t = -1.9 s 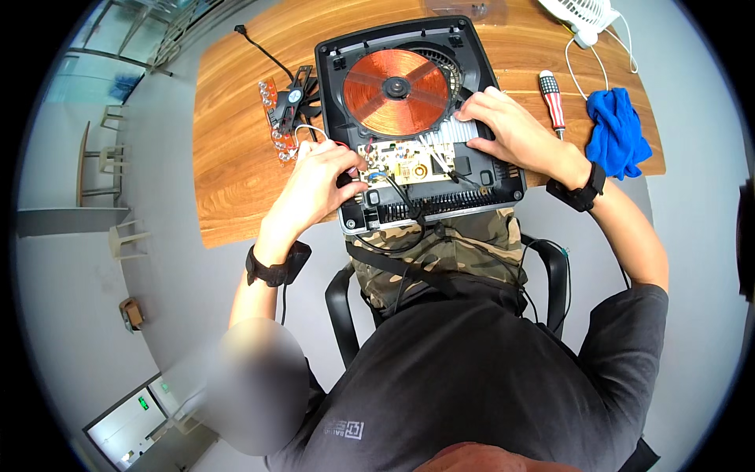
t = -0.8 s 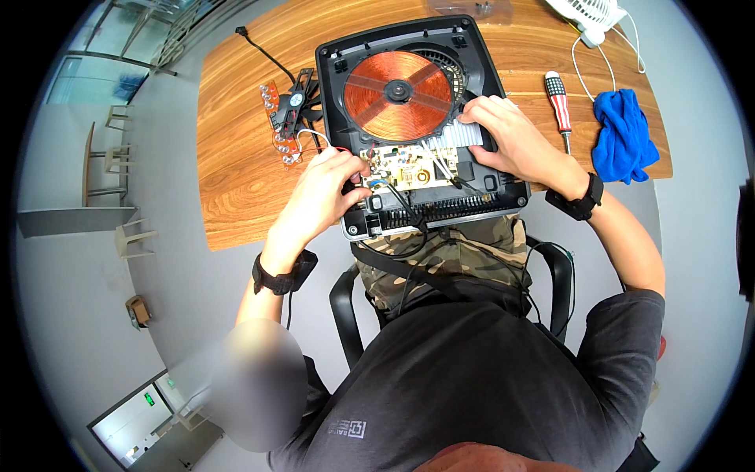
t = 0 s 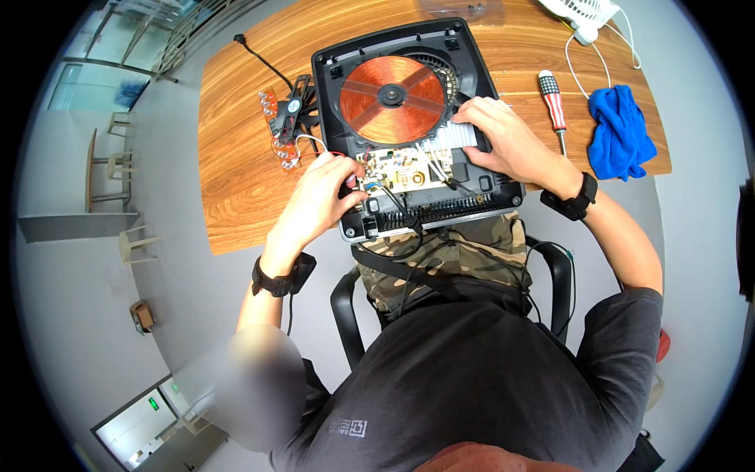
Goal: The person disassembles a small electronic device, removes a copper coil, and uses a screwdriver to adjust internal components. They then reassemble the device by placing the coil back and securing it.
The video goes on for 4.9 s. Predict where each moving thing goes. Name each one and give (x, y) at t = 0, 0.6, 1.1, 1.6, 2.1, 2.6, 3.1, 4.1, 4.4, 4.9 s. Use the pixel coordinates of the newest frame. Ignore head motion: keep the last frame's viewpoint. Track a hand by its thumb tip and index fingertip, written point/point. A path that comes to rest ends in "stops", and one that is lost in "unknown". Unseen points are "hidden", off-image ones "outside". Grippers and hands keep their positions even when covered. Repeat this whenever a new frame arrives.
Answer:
left hand: (363, 198)/(359, 177) (362, 193)/(362, 166) (360, 176)/(360, 164) (366, 188)/(366, 169) (369, 194)/(371, 174) (370, 198)/(373, 176) (370, 202)/(370, 180) (367, 198)/(369, 176) (365, 196)/(368, 176) (367, 188)/(371, 172)
right hand: (471, 147)/(460, 121) (477, 144)/(464, 115) (481, 136)/(466, 109) (480, 139)/(467, 111) (482, 144)/(469, 115) (486, 147)/(473, 118) stops

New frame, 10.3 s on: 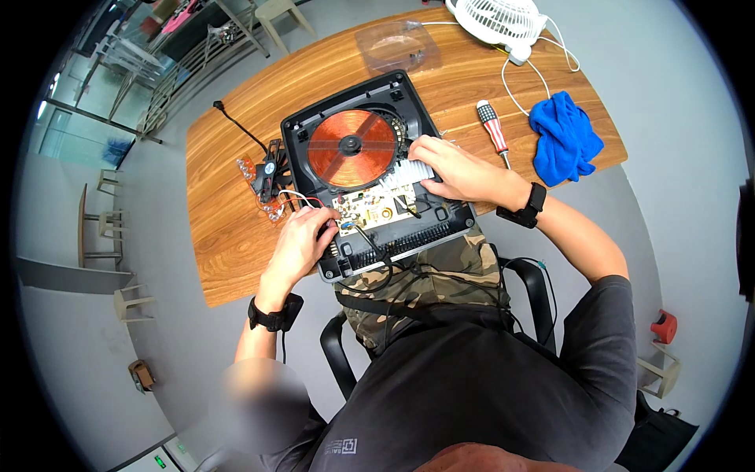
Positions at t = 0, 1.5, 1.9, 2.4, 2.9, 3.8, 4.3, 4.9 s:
red, white and black screwdriver: (492, 127) (491, 124) (489, 123) (487, 122) (487, 121) (429, 86) (359, 115) (336, 133)
left hand: (336, 230)/(335, 220) (429, 117)/(424, 110) (437, 108)/(435, 107) (442, 106)/(439, 110) (452, 111)/(448, 113) (382, 167)/(381, 162) (362, 186)/(363, 183) (362, 190)/(357, 179)
right hand: (427, 183)/(415, 162) (488, 123)/(498, 110) (483, 124)/(493, 111) (479, 124)/(490, 108) (479, 124)/(490, 108) (415, 89)/(421, 59) (348, 123)/(359, 92) (323, 147)/(332, 110)

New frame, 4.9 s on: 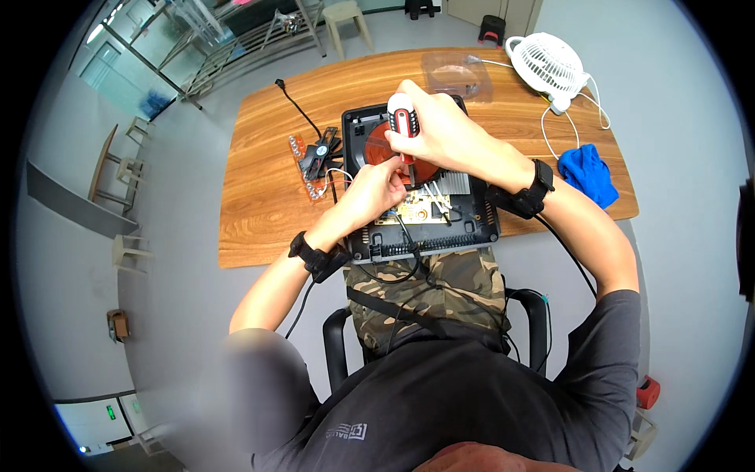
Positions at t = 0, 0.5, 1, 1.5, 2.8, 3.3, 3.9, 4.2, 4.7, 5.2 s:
red, white and black screwdriver: (405, 129) (390, 140) (391, 141) (386, 144) (366, 141) (373, 154) (364, 165) (365, 165) (363, 171) (364, 176)
small metal screw: (410, 188) (401, 198) (399, 197) (396, 200) (375, 192) (386, 209) (376, 212) (374, 211) (372, 224) (378, 222)
left hand: (403, 191)/(401, 180) (398, 197)/(397, 189) (395, 197)/(393, 190) (393, 199)/(389, 194) (372, 190)/(367, 182) (381, 208)/(376, 197) (369, 211)/(374, 201) (367, 212)/(372, 199) (364, 225)/(362, 219) (372, 225)/(371, 221)
right hand: (390, 138)/(404, 111) (377, 151)/(386, 120) (375, 152)/(385, 119) (371, 159)/(384, 127) (352, 158)/(362, 123) (359, 175)/(366, 140) (350, 186)/(359, 152) (352, 184)/(361, 151) (349, 189)/(353, 152) (351, 193)/(361, 162)

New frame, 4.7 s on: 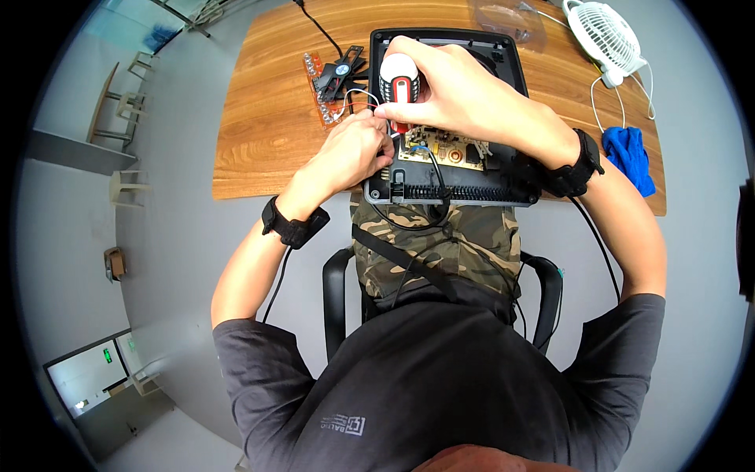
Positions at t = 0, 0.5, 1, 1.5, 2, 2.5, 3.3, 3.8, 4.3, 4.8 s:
red, white and black screwdriver: (400, 92) (402, 98) (399, 101) (398, 103) (401, 99) (401, 96) (400, 109) stops
left hand: (386, 158)/(384, 151) (394, 160)/(393, 155) (395, 160)/(394, 156) (395, 162)/(392, 158) (394, 163)/(397, 154) (395, 161)/(397, 153) (396, 162)/(394, 155) (414, 151)/(397, 130) (406, 144)/(386, 134) (410, 145)/(397, 115)
right hand: (379, 111)/(390, 67) (382, 116)/(399, 80) (382, 117)/(399, 87) (384, 121)/(399, 91) (383, 117)/(402, 85) (385, 118)/(401, 84) (385, 131)/(393, 95) (390, 130)/(392, 94) (407, 113)/(389, 82) (399, 130)/(384, 107)

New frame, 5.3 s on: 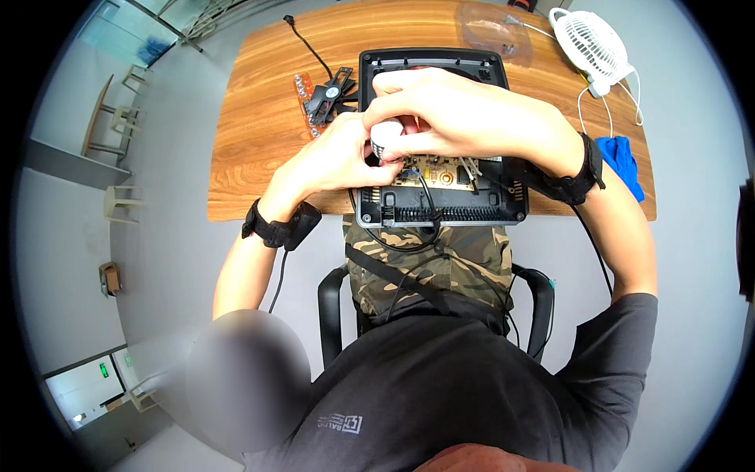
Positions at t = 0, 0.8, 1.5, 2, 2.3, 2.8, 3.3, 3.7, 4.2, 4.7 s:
left hand: (401, 169)/(397, 139) (401, 168)/(374, 149) (399, 169)/(391, 137) (395, 172)/(390, 140) (396, 167)/(387, 137) (402, 171)/(391, 131) (395, 172)/(379, 149) (393, 165)/(380, 138) (393, 171)/(374, 150) (393, 174)/(385, 149)
right hand: (388, 150)/(374, 125) (384, 159)/(369, 129) (390, 162)/(372, 131) (386, 161)/(371, 134) (380, 152)/(372, 129) (381, 153)/(377, 132) (395, 151)/(374, 129) (390, 149)/(373, 125) (387, 156)/(376, 131) (380, 163)/(366, 138)

